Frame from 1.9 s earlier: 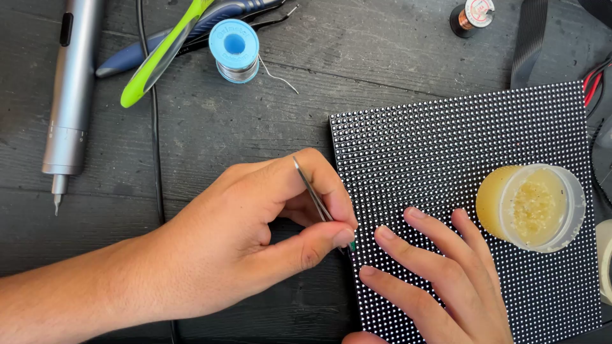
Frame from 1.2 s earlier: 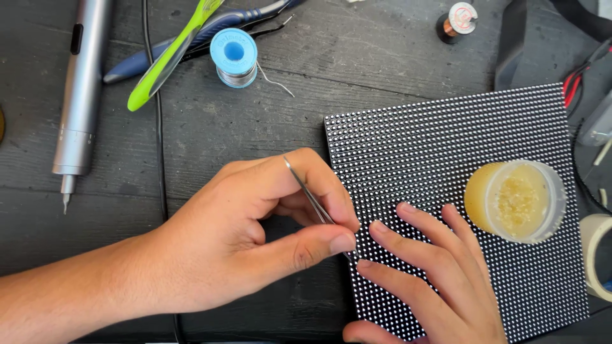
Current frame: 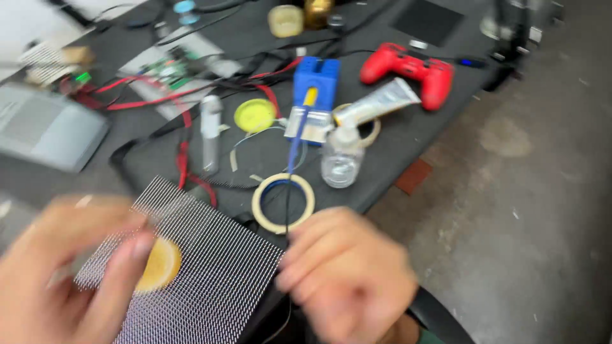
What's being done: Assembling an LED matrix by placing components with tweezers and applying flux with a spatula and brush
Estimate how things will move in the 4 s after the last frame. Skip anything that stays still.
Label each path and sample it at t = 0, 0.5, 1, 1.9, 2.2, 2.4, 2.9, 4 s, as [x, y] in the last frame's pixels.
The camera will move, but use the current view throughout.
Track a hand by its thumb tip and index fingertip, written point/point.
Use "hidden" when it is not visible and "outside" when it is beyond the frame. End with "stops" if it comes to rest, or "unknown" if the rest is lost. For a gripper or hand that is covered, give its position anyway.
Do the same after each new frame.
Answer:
metal tweezers: [143, 222] outside outside outside outside outside outside outside
left hand: [146, 234]/[140, 215] outside outside outside outside outside outside outside
right hand: [321, 295]/[303, 295] [370, 271]/[347, 277] [331, 325]/[314, 311] [303, 331]/[287, 331] [303, 321]/[288, 325] [282, 339]/outside outside outside

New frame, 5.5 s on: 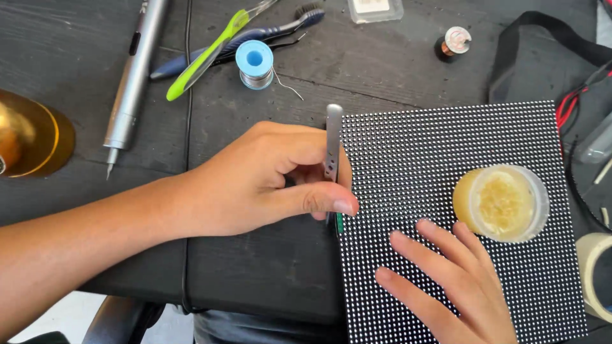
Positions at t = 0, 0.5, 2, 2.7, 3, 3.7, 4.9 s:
metal tweezers: [332, 162] [308, 132] [327, 204] [323, 205] [321, 207] [321, 208] [313, 288]
left hand: [351, 205]/[343, 202] [344, 179]/[343, 167] [331, 218]/[335, 213] [326, 216]/[332, 216] [329, 217]/[332, 216] [319, 219]/[329, 217] [353, 306]/[354, 311]
right hand: [419, 319]/[378, 274] [394, 305]/[368, 252] [386, 293]/[365, 247] [385, 289]/[364, 245] [385, 291]/[363, 244] [391, 284]/[363, 246] [370, 310]/[368, 293]

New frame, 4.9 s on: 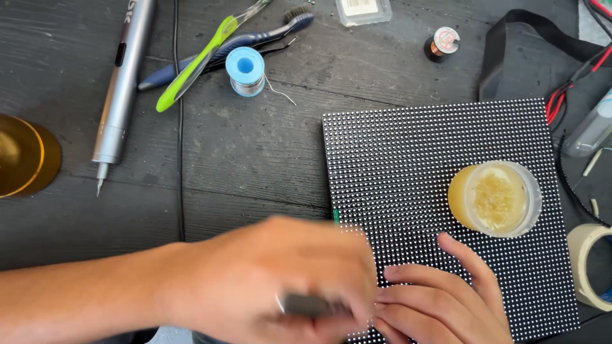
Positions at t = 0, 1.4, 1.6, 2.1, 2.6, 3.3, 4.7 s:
metal tweezers: [316, 307] [313, 170] [312, 170] [314, 172] [308, 160] [307, 164] [310, 167]
left hand: [358, 324]/[359, 328] [328, 197]/[325, 189] [326, 199]/[325, 187] [330, 203]/[326, 191] [328, 187]/[317, 179] [329, 191]/[324, 181] [326, 193]/[324, 185]
right hand: [372, 318]/[370, 301] [327, 284]/[331, 251] stops

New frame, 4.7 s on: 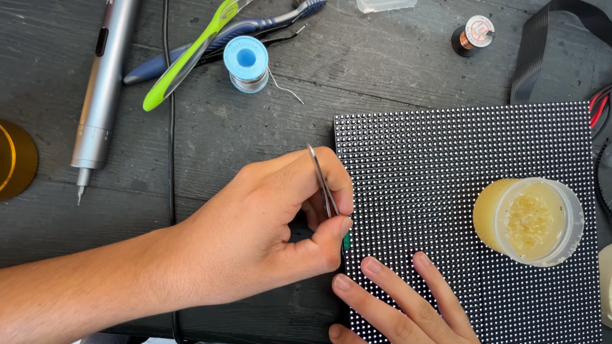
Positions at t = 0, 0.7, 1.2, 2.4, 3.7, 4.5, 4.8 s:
metal tweezers: [325, 189] [325, 189] [328, 194] [324, 185] [327, 213] [320, 211] [318, 209]
left hand: [343, 220]/[343, 213] [343, 220]/[343, 213] [345, 230]/[343, 222] [345, 221]/[339, 212] [345, 228]/[340, 230] [335, 241]/[331, 235] [333, 242]/[323, 238]
right hand: [336, 311]/[343, 278] [336, 310]/[344, 278] [336, 307]/[342, 278] [336, 308]/[343, 279] [336, 311]/[343, 281] [336, 308]/[345, 279] [334, 309]/[333, 295]

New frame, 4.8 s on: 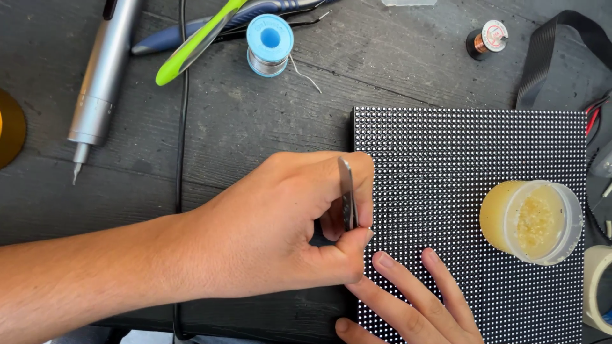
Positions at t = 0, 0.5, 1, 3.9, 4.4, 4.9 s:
metal tweezers: [348, 199] [343, 196] [345, 201] hidden hidden [361, 235]
right hand: [342, 304]/[346, 290] [338, 306]/[341, 285] [340, 303]/[350, 274] unknown

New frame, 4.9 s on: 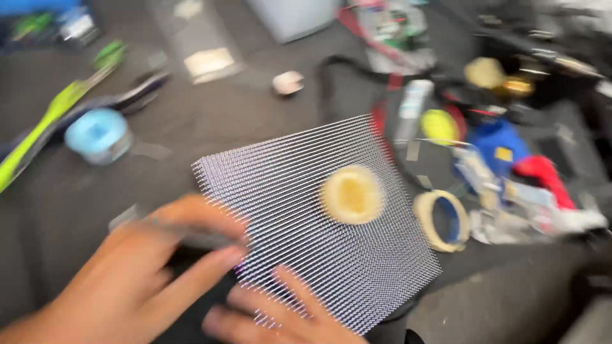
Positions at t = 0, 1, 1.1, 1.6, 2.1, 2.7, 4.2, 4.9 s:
metal tweezers: [182, 232] [204, 215] [203, 218] [195, 218] [194, 222] [194, 222] [193, 223] [191, 227]
left hand: [230, 257]/[241, 238] [202, 257]/[216, 205] [200, 259]/[186, 259] [185, 252]/[185, 249] [186, 252]/[180, 249] [188, 250]/[182, 244] [186, 252]/[180, 246] [188, 250]/[175, 251]
right hand: outside/[217, 326] outside outside outside/[179, 341] outside/[210, 311] outside/[214, 309] outside/[202, 314] outside/[201, 319]

